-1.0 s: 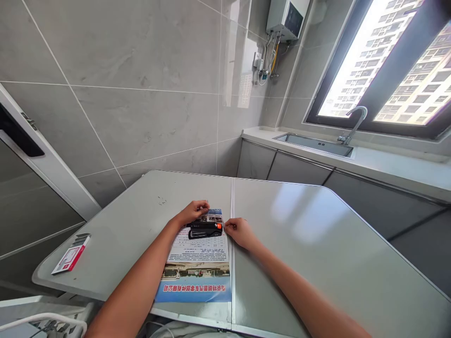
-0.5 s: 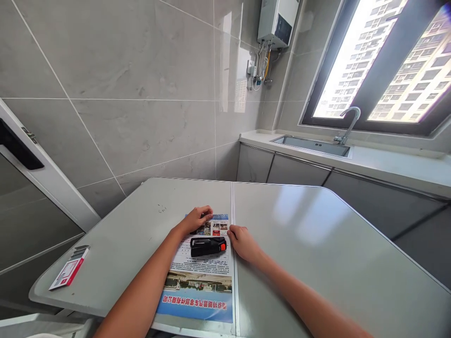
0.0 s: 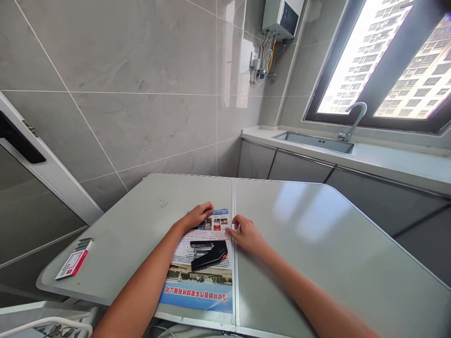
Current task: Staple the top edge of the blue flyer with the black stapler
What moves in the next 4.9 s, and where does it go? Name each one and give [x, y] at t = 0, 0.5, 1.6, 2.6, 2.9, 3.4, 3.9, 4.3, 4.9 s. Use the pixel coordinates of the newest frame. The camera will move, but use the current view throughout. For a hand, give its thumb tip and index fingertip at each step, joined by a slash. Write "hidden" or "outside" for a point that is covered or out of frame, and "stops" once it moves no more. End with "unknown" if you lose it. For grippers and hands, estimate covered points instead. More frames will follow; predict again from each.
black stapler: [209, 254] [209, 254] [209, 254] [232, 238] [232, 236] [233, 239] [232, 236] stops
blue flyer: [202, 260] [202, 258] [229, 261] [233, 258] stops
left hand: [214, 211]/[211, 215] [212, 210]/[209, 213] [207, 207]/[209, 207] [207, 207]/[213, 203] [216, 217]/[222, 215] [216, 214]/[220, 208] [217, 219]/[221, 210] stops
right hand: [229, 230]/[233, 230] [229, 238]/[234, 244] [253, 237]/[262, 240] [234, 244]/[225, 235] [233, 242]/[227, 230] [234, 246]/[228, 235] [233, 243]/[228, 232] [256, 209]/[252, 210] [256, 212]/[254, 209]

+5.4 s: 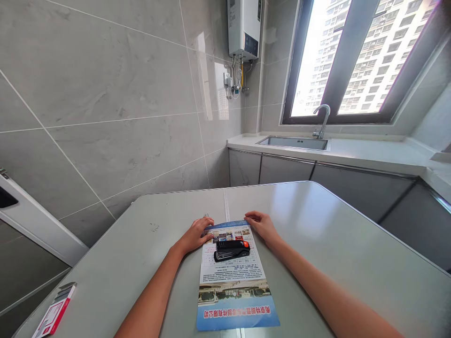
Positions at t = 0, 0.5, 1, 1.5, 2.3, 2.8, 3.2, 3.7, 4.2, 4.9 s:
black stapler: [232, 250] [232, 250] [232, 250] [230, 250] [233, 248] [234, 246] [234, 246] [236, 229] [235, 225] [244, 217]
left hand: [213, 235]/[215, 227] [214, 235]/[216, 227] [214, 235]/[216, 225] [213, 235]/[216, 231] [214, 237]/[218, 230] [214, 237]/[217, 230] [214, 237]/[218, 230] [213, 234]/[216, 228] [210, 218]/[212, 216] [225, 247]/[221, 246]
right hand: [246, 218]/[245, 217] [244, 219]/[242, 220] [256, 221]/[249, 221] [229, 262]/[229, 245] unknown

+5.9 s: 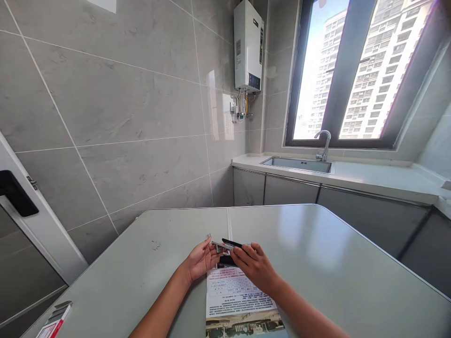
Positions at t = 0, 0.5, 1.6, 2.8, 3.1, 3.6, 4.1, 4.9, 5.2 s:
black stapler: [233, 252] [236, 256] [232, 270] [238, 272] [238, 272] [236, 272] [235, 270] [237, 266] [238, 262]
small staple strip: hidden [204, 243] [220, 253] [260, 233] stops
left hand: [213, 237]/[221, 245] [207, 239]/[211, 236] [223, 254]/[221, 248] [208, 248]/[215, 247] [206, 247]/[211, 248] [206, 247]/[213, 249] [202, 246]/[202, 248] [211, 242]/[214, 249] [212, 244]/[216, 238]
right hand: [238, 257]/[230, 254] [243, 263]/[238, 257] [232, 268]/[223, 257] [269, 242]/[259, 235] [267, 240]/[261, 236] [238, 283]/[241, 268] [238, 279]/[232, 264] [238, 274]/[233, 261] [238, 270]/[234, 255]

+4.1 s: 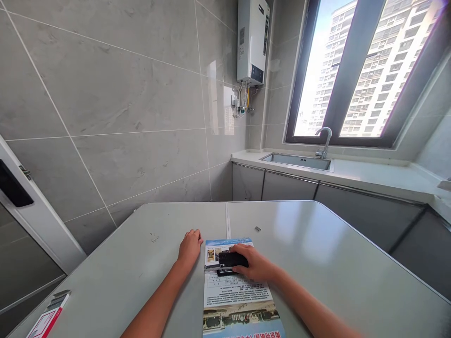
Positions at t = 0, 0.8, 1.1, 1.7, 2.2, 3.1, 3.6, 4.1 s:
black stapler: [233, 262] [234, 259] [236, 255] [235, 254] [235, 255] [236, 254] [230, 263] [240, 237]
small staple strip: hidden hidden [210, 233] [212, 248] [216, 254] hidden hidden hidden
left hand: [200, 239]/[201, 241] [210, 235]/[212, 242] [210, 237]/[215, 232] [220, 256]/[221, 253] [219, 261]/[219, 257] [208, 259]/[214, 257] [215, 262]/[220, 256] [213, 237]/[216, 239]
right hand: [235, 271]/[230, 257] [236, 267]/[231, 253] [236, 262]/[232, 248] [235, 260]/[231, 248] [235, 260]/[230, 248] [235, 260]/[231, 248] [230, 269]/[227, 261] [243, 241]/[241, 234]

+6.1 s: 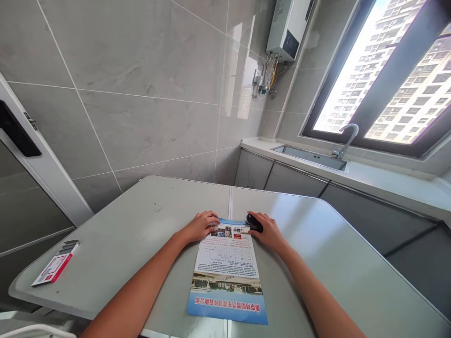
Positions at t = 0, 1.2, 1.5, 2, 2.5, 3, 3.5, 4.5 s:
left hand: [216, 228]/[221, 225] [218, 227]/[224, 226] [221, 227]/[228, 227] [239, 247]/[247, 232] [239, 251]/[249, 238] [241, 254]/[249, 240] stops
right hand: [251, 228]/[248, 213] [253, 223]/[246, 214] [251, 225]/[247, 211] [254, 224]/[248, 216] [250, 228]/[244, 220] [249, 227]/[243, 216] [248, 227]/[240, 220] [247, 230]/[240, 229]

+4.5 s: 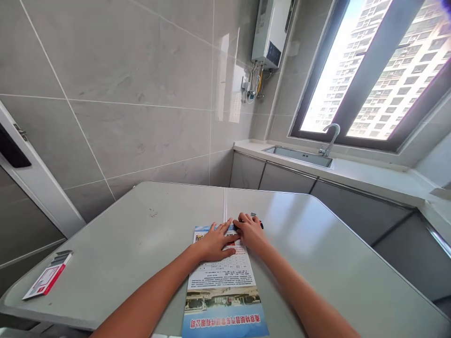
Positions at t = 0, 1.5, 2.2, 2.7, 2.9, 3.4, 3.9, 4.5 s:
black stapler: [247, 224] [244, 248] [259, 245] stops
left hand: [235, 253]/[243, 238] [195, 204]/[195, 213] [202, 207]/[196, 218] [204, 208]/[198, 218] stops
right hand: [242, 229]/[235, 228] [251, 263]/[243, 244] [280, 207]/[287, 218] [272, 210]/[281, 220] [270, 211]/[281, 220] stops

